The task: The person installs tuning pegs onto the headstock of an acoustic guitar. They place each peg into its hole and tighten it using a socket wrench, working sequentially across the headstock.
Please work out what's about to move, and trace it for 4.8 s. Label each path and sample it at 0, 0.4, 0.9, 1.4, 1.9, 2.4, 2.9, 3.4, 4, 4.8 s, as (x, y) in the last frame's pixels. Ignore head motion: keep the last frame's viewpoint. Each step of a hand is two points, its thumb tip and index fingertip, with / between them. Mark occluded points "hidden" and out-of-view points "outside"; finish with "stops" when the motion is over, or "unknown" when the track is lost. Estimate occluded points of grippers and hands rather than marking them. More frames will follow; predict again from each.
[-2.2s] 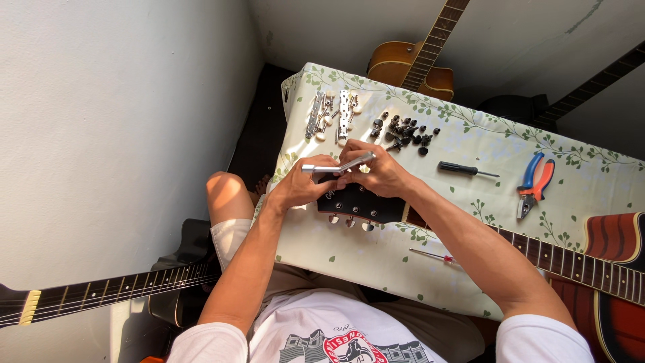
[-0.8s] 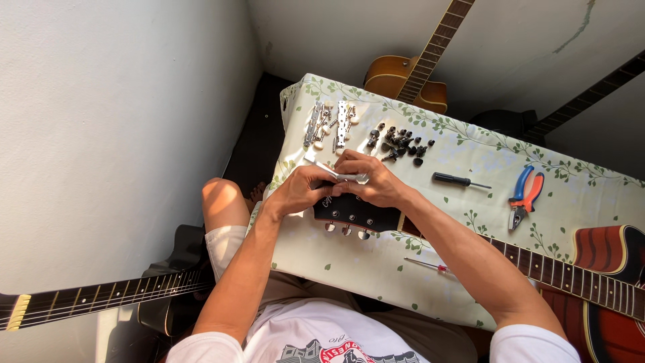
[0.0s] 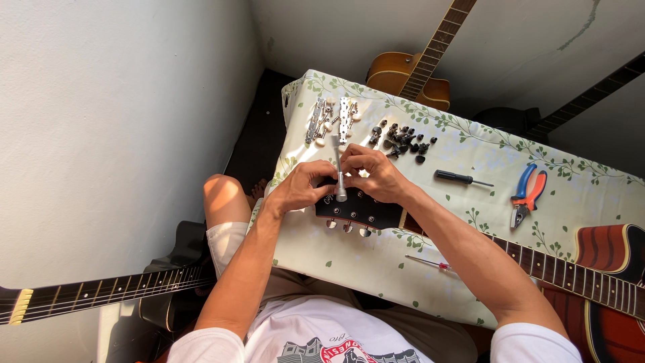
silver Y-shaped socket wrench: (340, 173) (339, 177) (343, 173) (357, 151) (362, 142) (353, 155) (341, 169) (342, 170) stops
left hand: (340, 191)/(340, 185) (340, 192)/(338, 185) (341, 193)/(343, 178) (340, 182)/(346, 167) (329, 162)/(325, 145) (347, 179)/(352, 169) (339, 184)/(340, 181) (344, 186)/(344, 183) (353, 188)/(347, 181) (344, 189)/(342, 181)
right hand: (338, 183)/(340, 180) (335, 187)/(342, 183) (337, 184)/(343, 180) (346, 164)/(348, 165) (364, 144)/(364, 142) (355, 158)/(357, 153) (346, 167)/(343, 164) (347, 168)/(344, 166) (343, 169)/(340, 165) (337, 186)/(337, 187)

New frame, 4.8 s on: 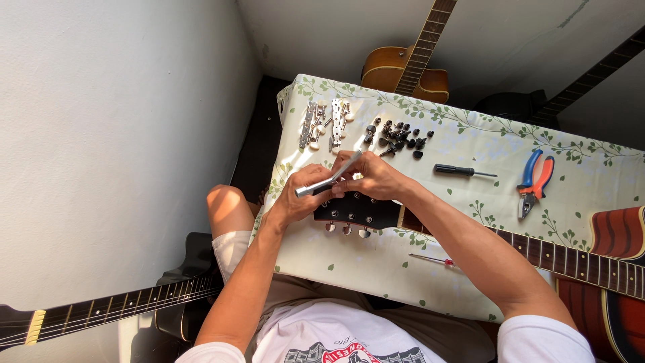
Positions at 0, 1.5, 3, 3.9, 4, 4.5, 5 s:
left hand: (339, 193)/(336, 185) (342, 195)/(339, 186) (340, 192)/(336, 189) (338, 193)/(340, 191) (339, 193)/(340, 191) (335, 191)/(340, 188) (334, 191)/(328, 198)
right hand: (331, 191)/(331, 191) (332, 189)/(336, 184) (330, 189)/(335, 186) (333, 182)/(326, 182) (333, 182)/(327, 182) (338, 180)/(332, 185) (332, 186)/(346, 182)

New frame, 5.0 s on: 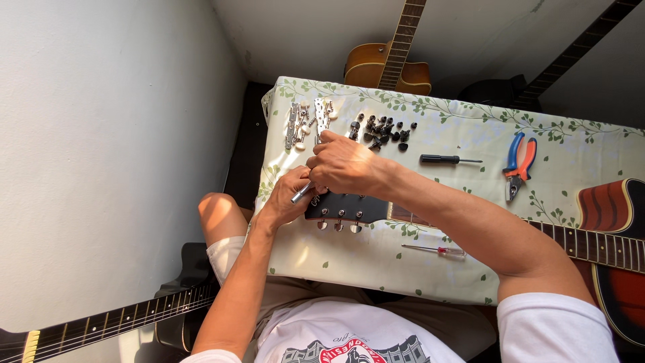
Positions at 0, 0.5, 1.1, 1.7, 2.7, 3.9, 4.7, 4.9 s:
silver Y-shaped socket wrench: (314, 183) (307, 178) (307, 178) (306, 169) (308, 175) (320, 179) stops
left hand: (322, 188)/(316, 196) (326, 185)/(322, 189) (317, 195)/(316, 194) (324, 186)/(325, 183) stops
right hand: (318, 184)/(332, 179) (316, 187)/(327, 183) (318, 173)/(325, 173) (323, 174)/(323, 171) (327, 166)/(325, 183) (320, 164)/(338, 173) (319, 167)/(338, 176) (321, 163)/(337, 176)

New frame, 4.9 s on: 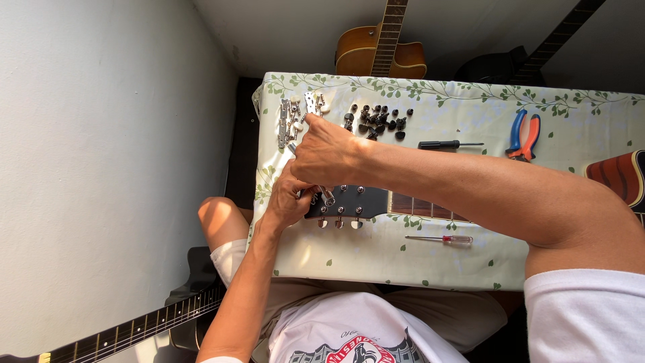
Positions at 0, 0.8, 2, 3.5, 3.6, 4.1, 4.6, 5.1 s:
silver Y-shaped socket wrench: (316, 182) (343, 162) (367, 176) (317, 176) (316, 175) (316, 174) (312, 174) (343, 198)
left hand: (321, 184)/(327, 182) (326, 184)/(324, 180) (319, 186)/(322, 187) (328, 186)/(323, 184) (328, 185)/(322, 184) (329, 186)/(320, 186) (331, 184)/(322, 184) (351, 208)/(348, 207)
right hand: (316, 161)/(333, 174) (342, 166)/(330, 172) (361, 182)/(361, 182) (313, 173)/(312, 173) (312, 172)/(312, 175) (312, 173)/(310, 174) (309, 172)/(310, 176) (345, 205)/(342, 203)

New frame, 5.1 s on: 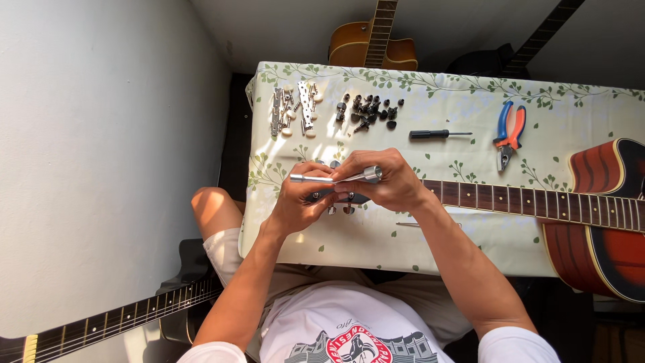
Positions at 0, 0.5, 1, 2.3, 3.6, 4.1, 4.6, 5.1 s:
silver Y-shaped socket wrench: (335, 180) (341, 185) (346, 187) (344, 187) (343, 187) (343, 188) (342, 186) (338, 194)
right hand: (336, 186)/(334, 183) (343, 186)/(341, 182) (346, 193)/(340, 185) (342, 198)/(347, 195) (339, 197)/(349, 194) (340, 199)/(348, 195) (346, 184)/(332, 191) (339, 184)/(337, 192)

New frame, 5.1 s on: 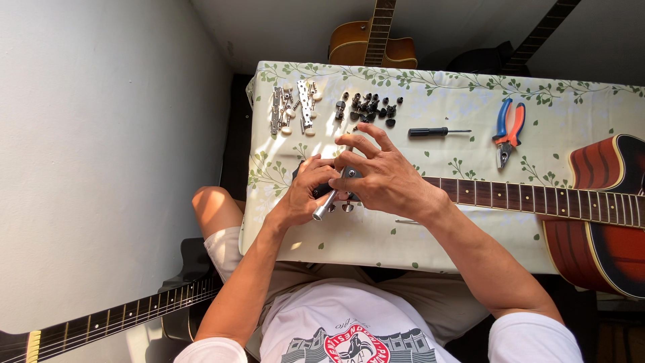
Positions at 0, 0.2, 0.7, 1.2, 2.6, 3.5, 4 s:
right hand: (337, 180)/(335, 188) (338, 180)/(340, 190) (338, 181)/(341, 189) (338, 179)/(341, 186) (356, 166)/(338, 176) (334, 187)/(346, 183) (338, 181)/(340, 179)

